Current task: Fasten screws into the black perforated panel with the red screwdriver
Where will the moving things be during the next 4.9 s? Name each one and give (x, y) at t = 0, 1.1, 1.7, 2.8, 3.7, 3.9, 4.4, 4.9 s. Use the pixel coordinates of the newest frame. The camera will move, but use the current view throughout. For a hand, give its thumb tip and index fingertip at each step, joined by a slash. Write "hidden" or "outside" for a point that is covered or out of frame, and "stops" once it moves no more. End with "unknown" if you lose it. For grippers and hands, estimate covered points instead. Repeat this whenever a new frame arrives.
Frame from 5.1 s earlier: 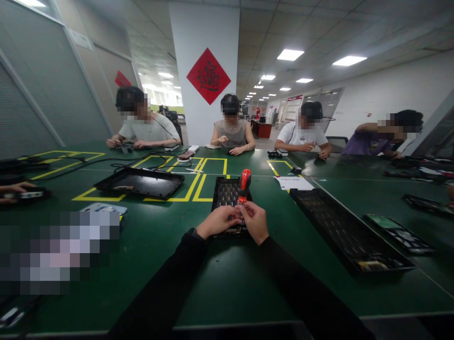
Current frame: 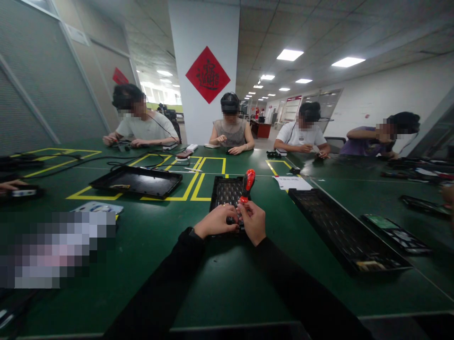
left hand: (237, 227)/(238, 225) (240, 229)/(237, 226) (234, 217)/(238, 221) (234, 223)/(238, 222) (240, 222)/(238, 223) stops

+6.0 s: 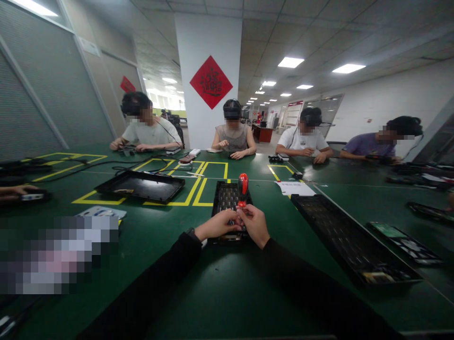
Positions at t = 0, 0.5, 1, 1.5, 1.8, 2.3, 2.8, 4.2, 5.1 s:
left hand: (241, 228)/(240, 227) (239, 225)/(240, 223) (242, 227)/(243, 227) (242, 226)/(242, 227) (242, 227)/(242, 227) (243, 227)/(239, 227) (242, 227)/(242, 228) (242, 224)/(243, 226) (217, 200)/(219, 202)
right hand: (240, 210)/(237, 209) (242, 210)/(239, 209) (244, 210)/(241, 208) (243, 210)/(240, 208) (242, 211)/(239, 208) (240, 213)/(242, 209) (244, 213)/(242, 209) (243, 213)/(241, 209) (248, 202)/(247, 196)

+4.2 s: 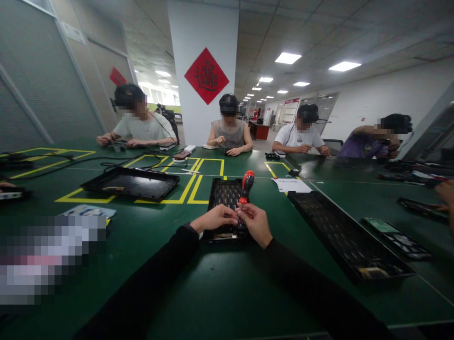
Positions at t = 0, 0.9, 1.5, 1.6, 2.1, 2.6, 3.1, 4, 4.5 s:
left hand: (238, 223)/(239, 224) (212, 198)/(215, 201) (210, 203)/(210, 200) stops
right hand: (240, 212)/(238, 207) (244, 200)/(243, 194) (245, 203)/(243, 195) (243, 204)/(243, 199) (245, 204)/(239, 199) (245, 204)/(244, 198) (243, 205)/(240, 198) (244, 204)/(244, 196) (243, 205)/(241, 195)

